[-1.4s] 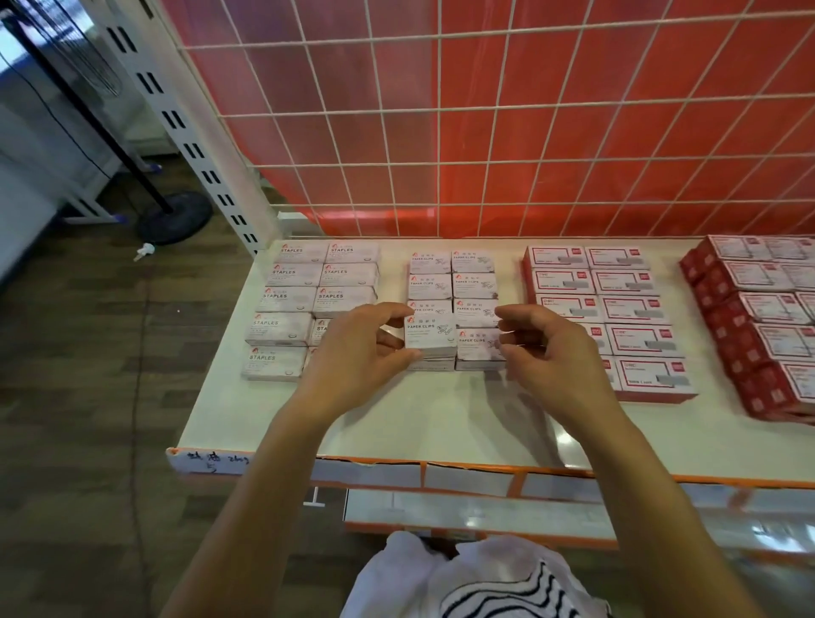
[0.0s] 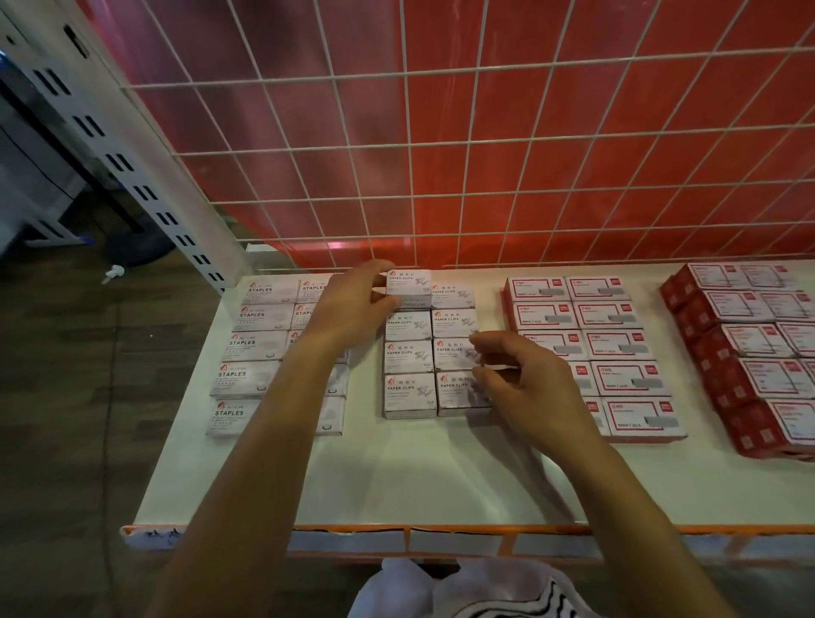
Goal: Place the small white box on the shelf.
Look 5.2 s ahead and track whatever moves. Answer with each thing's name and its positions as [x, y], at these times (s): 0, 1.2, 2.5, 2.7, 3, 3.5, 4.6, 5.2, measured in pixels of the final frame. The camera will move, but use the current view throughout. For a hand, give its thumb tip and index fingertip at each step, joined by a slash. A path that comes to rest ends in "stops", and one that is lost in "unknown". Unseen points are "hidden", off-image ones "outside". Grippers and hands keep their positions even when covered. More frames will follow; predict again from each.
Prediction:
left hand: [401, 297]/[396, 263] [397, 310]/[407, 251] outside outside outside outside outside outside
right hand: [476, 363]/[469, 327] [487, 360]/[479, 326] outside outside outside outside outside outside

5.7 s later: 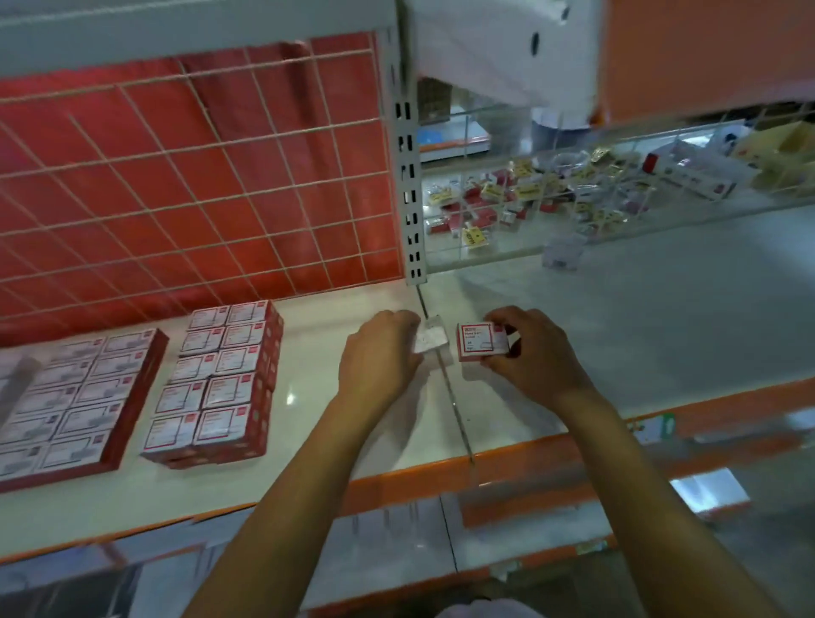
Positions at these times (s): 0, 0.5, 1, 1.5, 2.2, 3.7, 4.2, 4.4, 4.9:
white staples box: [429, 335] [222, 399] [142, 435] [158, 418] [163, 434] [158, 412] [126, 402] [56, 417] outside
small red and white box: [481, 340] [276, 407] [218, 421] [210, 431] [227, 477] [217, 477] stops
left hand: [423, 346]/[419, 321] [207, 421]/[201, 377] [117, 458]/[116, 406] [140, 438]/[134, 388] [145, 456]/[141, 404] [152, 428]/[133, 378] [67, 434]/[74, 411] [3, 440]/outside outside
right hand: [480, 358]/[484, 317] [273, 435]/[277, 384] [213, 444]/[223, 388] [206, 452]/[217, 392] [224, 488]/[240, 443] [165, 432]/[166, 390] [87, 433]/[117, 366] [35, 436]/[52, 387] outside

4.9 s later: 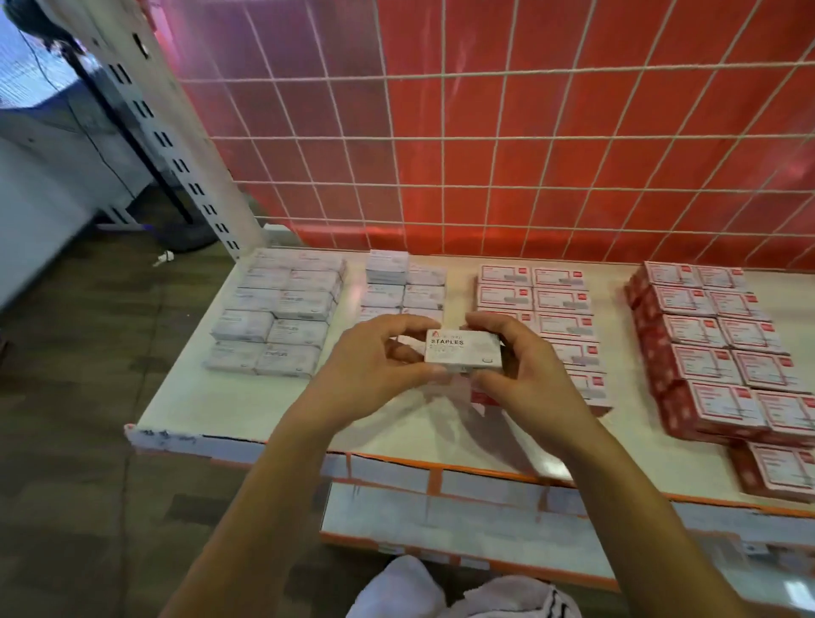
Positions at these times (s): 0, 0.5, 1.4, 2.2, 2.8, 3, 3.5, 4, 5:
white staples box: [462, 349] [330, 342] [268, 323] hidden hidden hidden hidden hidden hidden
left hand: [446, 369]/[442, 324] [328, 361]/[330, 317] [241, 328]/[232, 296] [313, 317]/[300, 271] [608, 386]/[620, 338] [775, 455]/[786, 410] outside outside outside
right hand: [468, 375]/[462, 316] [355, 356]/[360, 320] [300, 334]/[309, 314] [357, 327]/[364, 302] [630, 418]/[633, 394] [805, 490]/[790, 455] outside outside outside

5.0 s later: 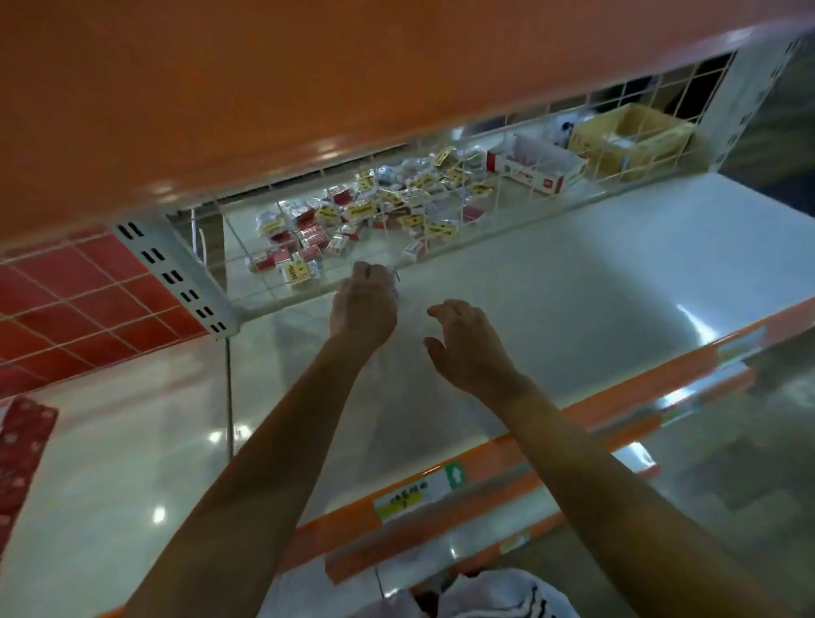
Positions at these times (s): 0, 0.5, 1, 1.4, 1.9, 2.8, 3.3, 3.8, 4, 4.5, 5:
small white paper clip box: [392, 280] [388, 306] [374, 351] [286, 399] [77, 553] outside outside outside outside outside outside
left hand: [386, 286]/[382, 276] [376, 310]/[382, 285] [379, 365]/[359, 334] [283, 425]/[258, 386] [24, 613]/[14, 563] outside outside outside outside outside outside
right hand: [430, 338]/[433, 307] [420, 337]/[421, 305] [386, 363]/[376, 316] [302, 416]/[289, 379] [92, 563]/[82, 520] outside outside outside outside outside outside

